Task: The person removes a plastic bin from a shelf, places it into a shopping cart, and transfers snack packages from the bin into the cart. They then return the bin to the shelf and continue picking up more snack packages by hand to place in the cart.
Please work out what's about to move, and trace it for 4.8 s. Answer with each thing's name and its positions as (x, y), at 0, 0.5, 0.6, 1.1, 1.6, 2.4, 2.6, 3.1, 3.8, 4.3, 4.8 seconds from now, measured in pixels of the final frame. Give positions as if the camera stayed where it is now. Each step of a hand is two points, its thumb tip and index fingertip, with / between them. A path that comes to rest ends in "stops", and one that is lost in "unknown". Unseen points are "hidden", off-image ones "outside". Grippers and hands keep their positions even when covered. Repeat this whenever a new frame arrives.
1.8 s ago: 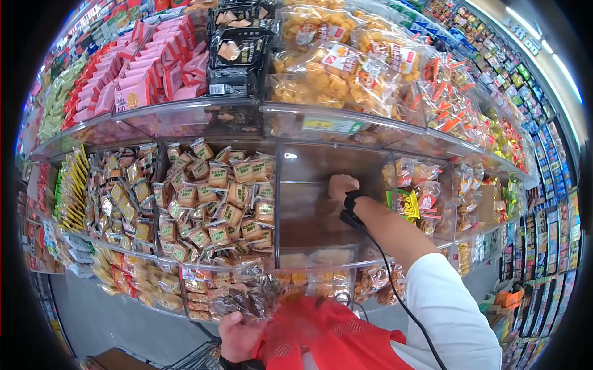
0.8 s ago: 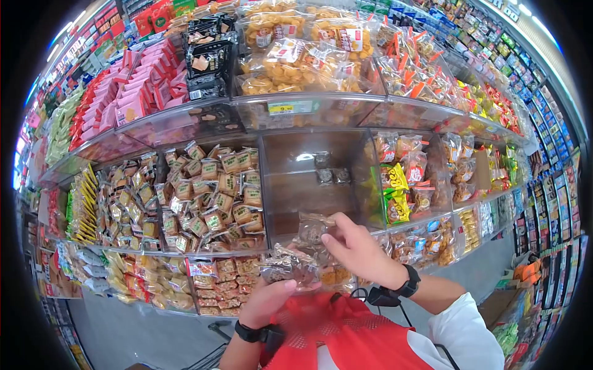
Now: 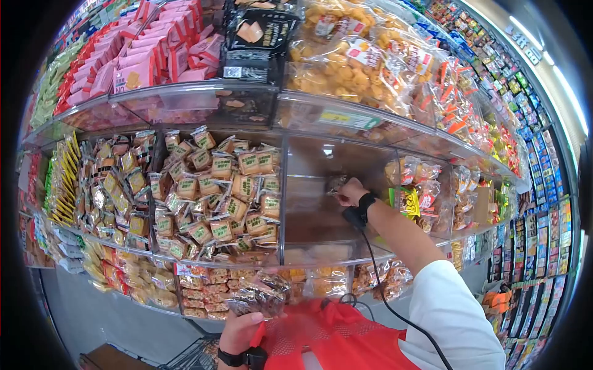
bunch of clear-wrapped dark cookies: (258, 298) (264, 293) (274, 289) (308, 318) (299, 320) (250, 295) (250, 287) (269, 298) (372, 343) (357, 340) (282, 319)
clear-wrapped dark cookie: hidden hidden hidden (335, 301) (368, 258) hidden hidden hidden (407, 263) (407, 263) hidden
clear-wrapped dark cookie: hidden hidden hidden hidden hidden hidden hidden hidden (455, 322) (425, 310) (381, 246)
clear-wrapped dark cookie: hidden hidden hidden hidden hidden hidden hidden hidden (413, 352) (397, 348) (314, 334)
left hand: (260, 315)/(265, 280) (268, 310)/(272, 274) (272, 306)/(277, 274) (297, 326)/(318, 302) (289, 328)/(309, 298) (238, 303)/(259, 282) (238, 293)/(260, 273) (262, 309)/(280, 276) (371, 357)/(395, 304) (350, 352)/(382, 300) (258, 322)/(303, 289)
right hand: (335, 185)/(336, 192) (337, 187)/(340, 194) (330, 205)/(328, 209) (341, 303)/(337, 288) (390, 254)/(386, 250) (349, 222)/(346, 220) (355, 230)/(351, 229) (336, 236)/(329, 227) (434, 294)/(438, 295) (412, 299)/(410, 296) (378, 237)/(374, 225)

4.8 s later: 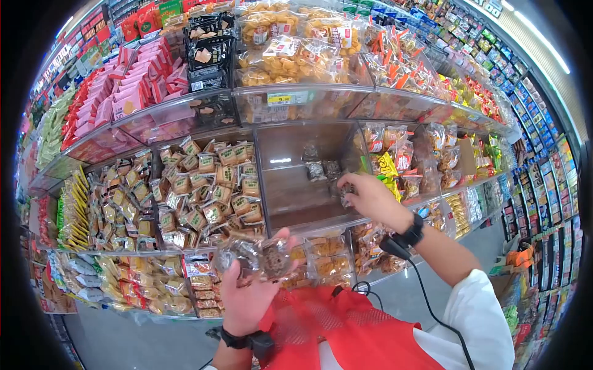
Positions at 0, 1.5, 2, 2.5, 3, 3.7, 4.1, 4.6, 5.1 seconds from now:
bunch of clear-wrapped dark cookies: (255, 258) (228, 250) (246, 248) (209, 274) (200, 255) (276, 250) (303, 254) hidden hidden
clear-wrapped dark cookie: (276, 259) (247, 250) (328, 203) (322, 194) (316, 190) (321, 189) stops
clear-wrapped dark cookie: hidden hidden hidden hidden hidden hidden (318, 247) (329, 170) (332, 166)
left hand: (231, 258)/(271, 232) (209, 245)/(246, 228) (248, 251)/(269, 228) (205, 275)/(232, 258) (197, 260)/(223, 245) (289, 262)/(285, 246) (302, 257)/(303, 252) (259, 261)/(266, 264) (262, 253)/(269, 255)
right hand: (350, 194)/(343, 184) (313, 176)/(319, 185) (326, 208)/(328, 194) (325, 190)/(327, 193) (322, 205)/(311, 194) (299, 233)/(290, 212) (322, 245)/(315, 232) (325, 187)/(330, 182) (319, 177)/(323, 174)

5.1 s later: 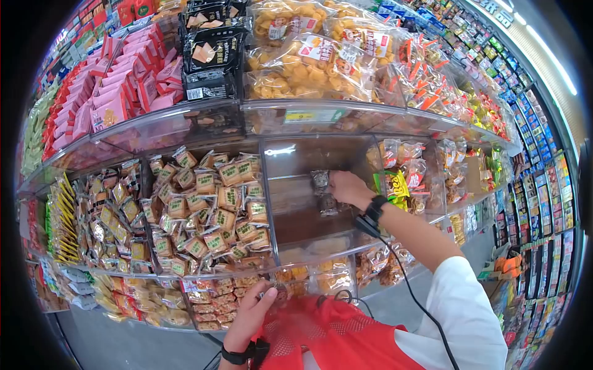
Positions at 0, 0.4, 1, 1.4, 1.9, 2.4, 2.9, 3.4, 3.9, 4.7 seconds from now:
clear-wrapped dark cookie: (347, 187) (362, 193) hidden hidden hidden hidden hidden hidden hidden hidden
clear-wrapped dark cookie: (272, 293) (329, 275) (347, 219) (354, 217) hidden hidden hidden hidden hidden hidden
left hand: (274, 289)/(280, 288) (326, 279)/(324, 263) (349, 216)/(346, 211) (351, 218)/(352, 209) (350, 220)/(347, 220) (324, 197)/(318, 199) (321, 182)/(311, 176) (328, 199)/(324, 208) (420, 302)/(406, 293) outside
right hand: (328, 195)/(333, 191) (341, 279)/(337, 262) (443, 270)/(439, 268) (444, 268)/(439, 268) (447, 277)/(441, 277) (446, 283)/(441, 283) (445, 292)/(440, 292) (456, 268)/(451, 268) (450, 242)/(446, 243) outside

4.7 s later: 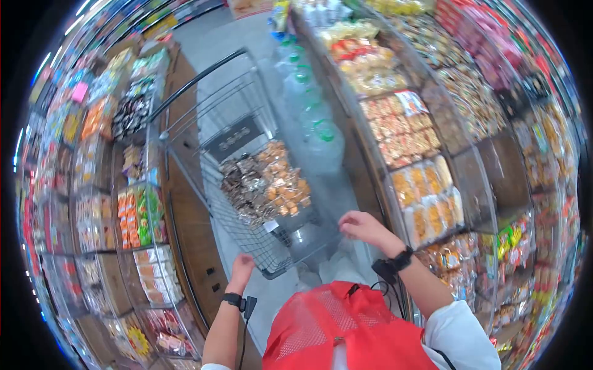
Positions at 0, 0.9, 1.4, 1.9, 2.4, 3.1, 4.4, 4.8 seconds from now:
handful of clear-wrapped dark cookies: hidden (251, 196) (234, 189) (297, 265) (436, 220) (468, 168) (445, 93) (444, 91)
clear-wrapped dark cookie: hidden hidden hidden hidden hidden (520, 215) (477, 198) (477, 198)
left hand: (253, 261)/(248, 255) (223, 218)/(219, 217) (214, 214)/(203, 209) (281, 271)/(274, 240) (430, 241)/(434, 205) (470, 175)/(468, 156) (450, 89)/(440, 85) (450, 88)/(438, 83)
right hand: (344, 227)/(340, 224) (254, 201)/(246, 195) (228, 194)/(228, 177) (334, 256)/(314, 232) (441, 226)/(442, 212) (517, 213)/(516, 214) (481, 198)/(482, 209) (485, 188)/(486, 200)

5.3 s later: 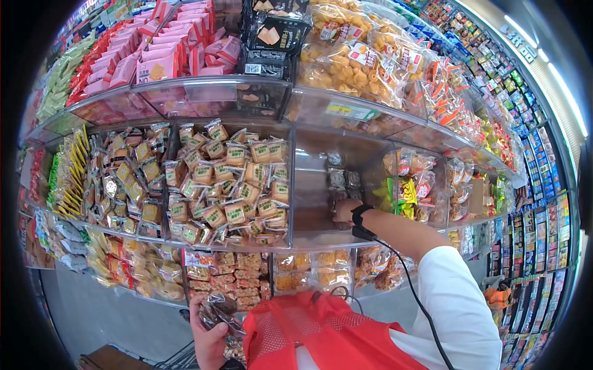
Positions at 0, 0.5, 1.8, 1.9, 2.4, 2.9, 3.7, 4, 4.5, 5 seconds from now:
handful of clear-wrapped dark cookies: (221, 314) (312, 282) (245, 293) (265, 282) (249, 288) (230, 296) hidden hidden hidden hidden
clear-wrapped dark cookie: hidden hidden hidden hidden hidden hidden (338, 236) (357, 182) (355, 180) (353, 178)
clear-wrapped dark cookie: hidden hidden hidden hidden hidden hidden (330, 278) (276, 285) (222, 268) (314, 267)
left hand: (225, 322)/(203, 292) (321, 298)/(305, 253) (260, 306)/(240, 272) (279, 297)/(261, 262) (265, 300)/(249, 270) (245, 305)/(226, 277) (307, 279)/(299, 250) (272, 292)/(264, 264) (241, 287)/(231, 259) (306, 272)/(294, 247)
right hand: (334, 218)/(346, 220) (329, 275)/(317, 252) (336, 208)/(341, 204) (309, 234)/(306, 230) (352, 201)/(351, 192) (345, 216)/(347, 206) (345, 241)/(340, 225) (355, 178)/(357, 179) (356, 174)/(361, 172) (318, 265)/(314, 248)

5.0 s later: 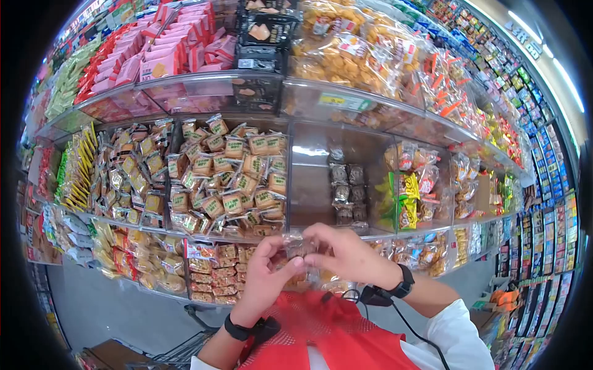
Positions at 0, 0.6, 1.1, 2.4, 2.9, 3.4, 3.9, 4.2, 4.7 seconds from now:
clear-wrapped dark cookie: (298, 252) hidden hidden hidden hidden hidden (370, 202) (370, 202) hidden
small bunch of wrapped dark cookies: hidden hidden hidden outside outside (274, 360) (310, 291) (296, 292) (235, 293)
clear-wrapped dark cookie: hidden hidden hidden hidden hidden hidden hidden (317, 290) (362, 197)
left hand: (298, 262)/(287, 236) (224, 316)/(226, 306) outside (226, 364)/outside outside (288, 358)/(275, 347) (304, 315)/(300, 299) (299, 306)/(301, 292) (247, 297)/(248, 288)
right hand: (310, 254)/(307, 238) (360, 180)/(362, 181) (363, 177)/(360, 176) (294, 238)/(291, 231) (325, 229)/(322, 226) outside/(265, 365) (317, 290)/(317, 262) (309, 298)/(311, 268) (362, 207)/(362, 194)

